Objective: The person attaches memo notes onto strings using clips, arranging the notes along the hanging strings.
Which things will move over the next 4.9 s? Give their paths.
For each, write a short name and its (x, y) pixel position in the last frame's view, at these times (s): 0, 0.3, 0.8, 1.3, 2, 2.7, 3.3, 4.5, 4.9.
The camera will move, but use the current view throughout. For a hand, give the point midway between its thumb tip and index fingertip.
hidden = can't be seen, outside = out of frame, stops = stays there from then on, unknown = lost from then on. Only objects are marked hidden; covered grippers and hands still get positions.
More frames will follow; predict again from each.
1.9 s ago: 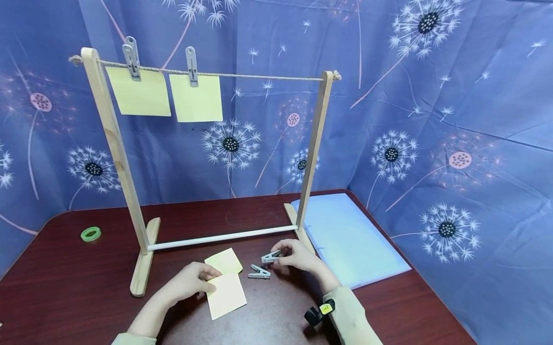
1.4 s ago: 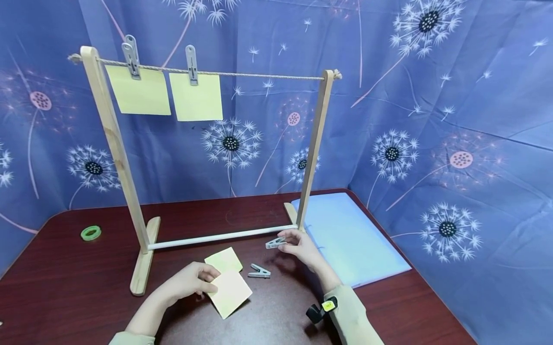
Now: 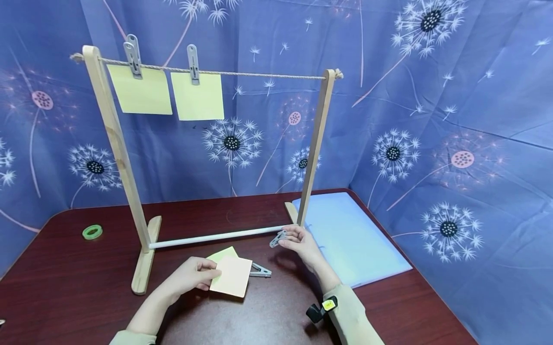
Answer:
yellow memo note: (231, 276) (230, 280) (229, 276) (229, 274) (233, 272) (231, 243) (231, 217) (240, 118) (247, 108)
gray plastic clip: (278, 239) (278, 238) (278, 239) (279, 240) (278, 240) (280, 226) (282, 183) (271, 68) (263, 47)
left hand: (224, 273) (224, 272) (221, 271) (221, 269) (224, 268) (221, 243) (220, 214) (226, 116) (233, 105)
right hand: (284, 236) (283, 237) (285, 234) (283, 236) (282, 235) (284, 222) (288, 178) (274, 61) (266, 38)

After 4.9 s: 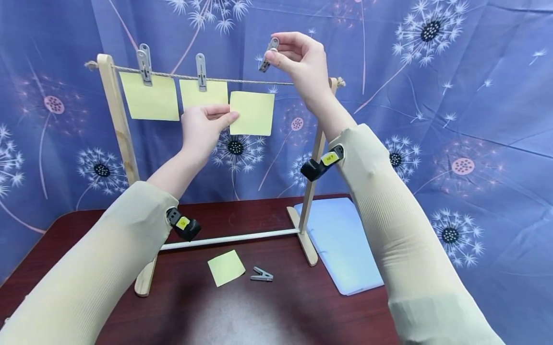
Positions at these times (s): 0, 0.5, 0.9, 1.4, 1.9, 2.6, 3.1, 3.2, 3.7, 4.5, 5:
gray plastic clip: (269, 56) (257, 62) (254, 70) (253, 78) stops
left hand: (238, 110) (239, 103) (238, 102) (239, 102) (238, 104) (238, 103) (239, 105) (239, 106) (237, 121) (239, 190) (233, 232)
right hand: (271, 47) (259, 49) (255, 56) (253, 64) (251, 67) (251, 66) (251, 64) (251, 63) (263, 52) (283, 147) (281, 215)

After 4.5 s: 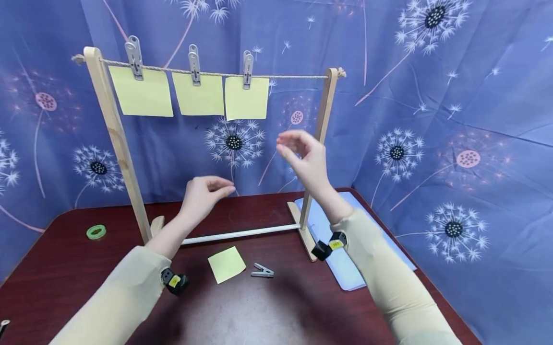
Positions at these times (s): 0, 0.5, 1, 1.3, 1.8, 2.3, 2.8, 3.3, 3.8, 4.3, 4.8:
yellow memo note: (226, 265) (226, 265) (226, 265) (228, 265) (228, 264) (229, 270) (229, 269) (228, 265) (223, 252) (224, 245) (222, 243)
gray plastic clip: (263, 271) (263, 271) (263, 271) (263, 271) (262, 271) (261, 271) (261, 270) (261, 269) (260, 255) (265, 245) (265, 246)
left hand: (237, 186) (232, 228) (226, 248) (224, 256) (224, 263) (224, 267) (224, 264) (225, 261) (221, 252) (220, 245) (218, 242)
right hand: (281, 142) (280, 211) (268, 243) (264, 258) (263, 269) (261, 273) (258, 273) (258, 272) (256, 258) (265, 246) (265, 244)

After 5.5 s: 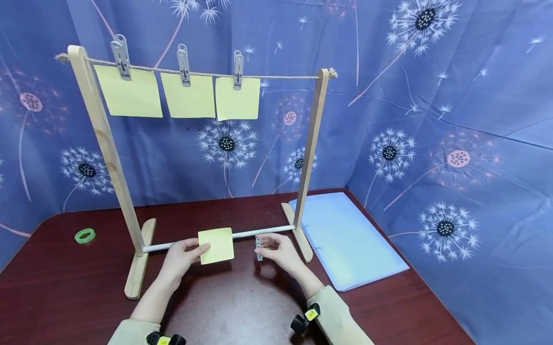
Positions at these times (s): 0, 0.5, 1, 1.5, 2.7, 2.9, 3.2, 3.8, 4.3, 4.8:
yellow memo note: (216, 245) (219, 247) (223, 247) (233, 236) (267, 148) (270, 131) (274, 119) (280, 109) (282, 104) (282, 102)
gray plastic clip: (259, 249) (260, 247) (265, 239) (276, 216) (298, 111) (301, 87) (299, 63) (291, 58) (288, 68) (287, 73)
left hand: (211, 244) (213, 245) (218, 244) (229, 233) (258, 142) (262, 126) (265, 113) (269, 103) (272, 98) (272, 97)
right hand: (260, 244) (261, 243) (267, 236) (277, 212) (301, 106) (303, 79) (299, 56) (291, 47) (289, 54) (287, 62)

